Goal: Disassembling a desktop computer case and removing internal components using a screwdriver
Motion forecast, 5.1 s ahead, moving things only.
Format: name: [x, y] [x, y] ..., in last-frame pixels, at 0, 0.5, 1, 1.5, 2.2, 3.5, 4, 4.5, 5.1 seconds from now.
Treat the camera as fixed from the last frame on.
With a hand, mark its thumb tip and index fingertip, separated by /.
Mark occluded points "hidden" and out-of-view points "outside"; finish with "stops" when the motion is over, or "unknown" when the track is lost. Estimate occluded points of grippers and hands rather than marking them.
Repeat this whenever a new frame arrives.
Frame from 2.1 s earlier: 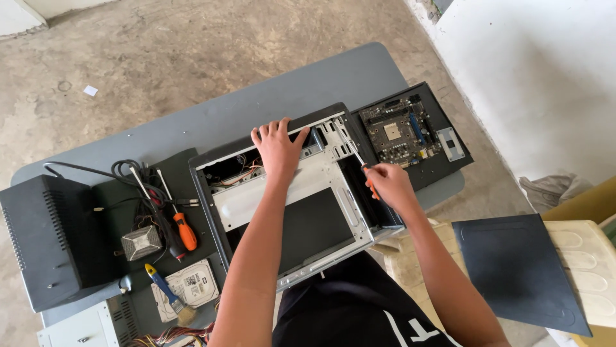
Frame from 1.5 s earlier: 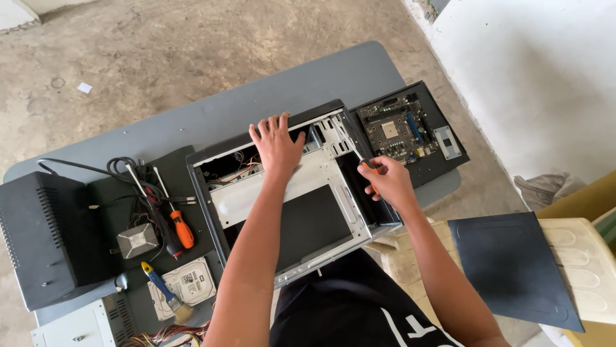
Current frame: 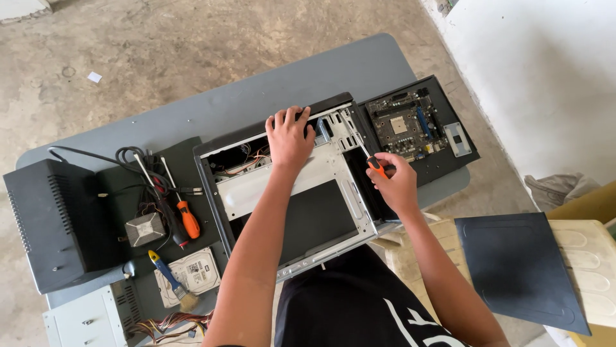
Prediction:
long screwdriver with orange and black handle: [372, 161] [375, 163] [379, 166] [327, 218] [248, 213] [243, 209] stops
left hand: [308, 127]/[307, 111] [308, 127]/[307, 112] [304, 127]/[308, 112] [260, 131]/[272, 142] [199, 147]/[200, 147] [207, 158]/[196, 150] [208, 157]/[196, 150] [206, 158]/[196, 149] [202, 185]/[204, 182]
right hand: [368, 172]/[376, 158] [372, 175]/[379, 161] [376, 180]/[384, 165] [331, 232]/[335, 213] [250, 217]/[248, 229] [246, 211]/[242, 221] stops

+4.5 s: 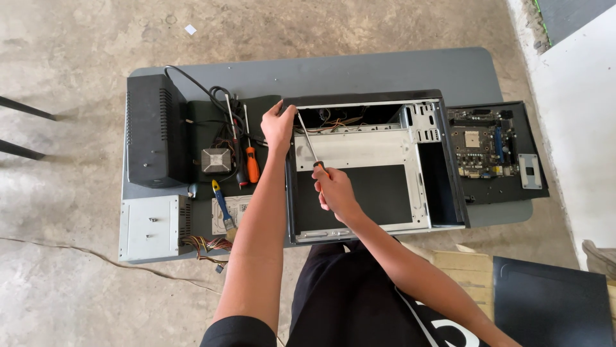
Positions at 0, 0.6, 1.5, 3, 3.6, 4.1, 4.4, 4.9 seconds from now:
long screwdriver with orange and black handle: [318, 164] [318, 165] [310, 145] [311, 149] [312, 148] [312, 149] [312, 150] [309, 158]
left hand: [296, 111]/[286, 102] [291, 130]/[293, 129] [325, 229]/[306, 220] [330, 229]/[312, 222] [328, 229]/[313, 221] [328, 230]/[313, 223] [327, 231]/[313, 224] [326, 238]/[311, 230]
right hand: [317, 169]/[312, 178] [318, 168]/[312, 176] [318, 145]/[306, 151] [315, 147]/[306, 161] [316, 146]/[306, 160] [317, 148]/[306, 161] [316, 148]/[307, 161] [311, 156]/[302, 168]

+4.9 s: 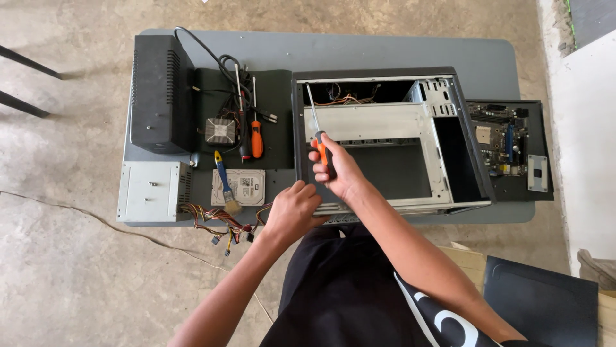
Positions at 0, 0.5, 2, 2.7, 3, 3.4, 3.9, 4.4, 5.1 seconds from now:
left hand: [327, 217]/[314, 207] [328, 227]/[312, 217] [321, 104]/[291, 102] [325, 110]/[291, 102] [321, 107]/[291, 102] [324, 110]/[291, 102] [321, 109]/[291, 103] stops
right hand: [321, 132]/[310, 144] [312, 151]/[316, 162] [312, 160]/[309, 167] [318, 156]/[314, 166] [315, 152]/[307, 166] [308, 170]/[325, 166] [311, 172]/[318, 173] [311, 172]/[316, 174] [305, 165]/[310, 172]

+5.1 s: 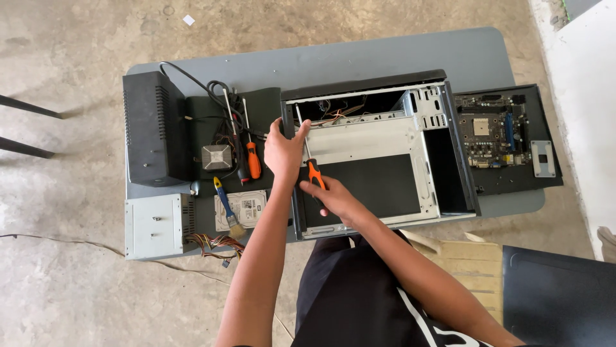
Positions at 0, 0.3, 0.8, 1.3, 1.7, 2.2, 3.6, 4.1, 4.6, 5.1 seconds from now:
long screwdriver with orange and black handle: [311, 161] [308, 162] [309, 162] [311, 161] [316, 163] [318, 166] [318, 160] [315, 160] [320, 160] [326, 170]
right hand: [301, 183]/[307, 187] [306, 187]/[312, 185] [306, 194]/[313, 185] [309, 191]/[314, 184] [315, 191]/[314, 188] [320, 191]/[317, 189] [324, 173]/[314, 181] [319, 173]/[312, 177] [321, 168]/[317, 175] [328, 179]/[324, 186]

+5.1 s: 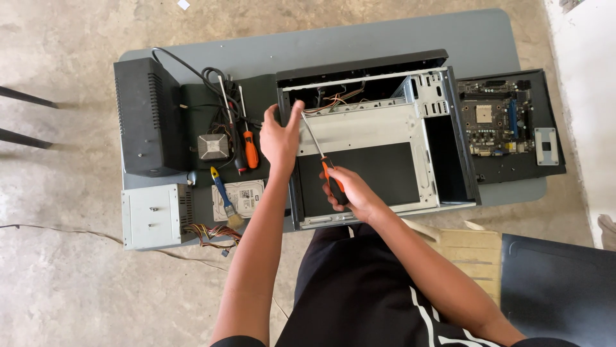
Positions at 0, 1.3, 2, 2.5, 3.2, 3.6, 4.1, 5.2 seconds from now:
long screwdriver with orange and black handle: [324, 160] [500, 172] [464, 35] outside [505, 62] [486, 104] [405, 207] [255, 256]
black front panel with wires: [362, 66] [362, 66] [359, 71] [353, 27] [386, 134] [366, 163] [368, 150] [368, 150]
left hand: [301, 102]/[277, 108] [257, 175]/[261, 185] [274, 63]/[280, 98] [280, 17]/[272, 52] [305, 89]/[274, 128] [288, 132]/[271, 150] [387, 171]/[406, 209] [268, 219]/[285, 220]
right hand: [326, 169]/[322, 176] [500, 179]/[491, 191] [444, 42]/[449, 61] [438, 2]/[457, 5] [487, 70]/[506, 87] [478, 107]/[492, 122] [473, 233]/[417, 221] [358, 247]/[379, 259]

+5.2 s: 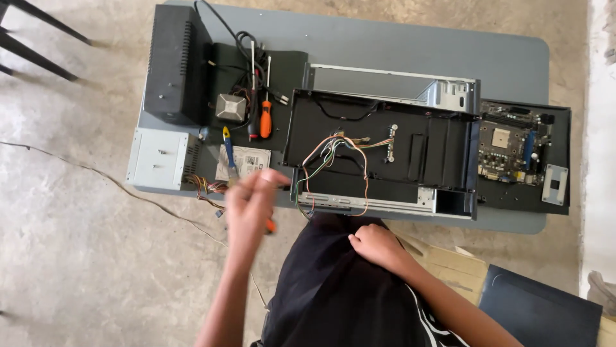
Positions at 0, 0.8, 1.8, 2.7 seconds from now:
long screwdriver with orange and black handle: [252, 204] [275, 232] [260, 162] [292, 161]
left hand: [273, 172]/[287, 180] [300, 222]/[299, 214] [274, 164]/[272, 167] [285, 117]/[317, 133]
right hand: [348, 234]/[366, 249] [297, 208]/[286, 204] [320, 216]/[308, 211] [331, 240]/[350, 181]

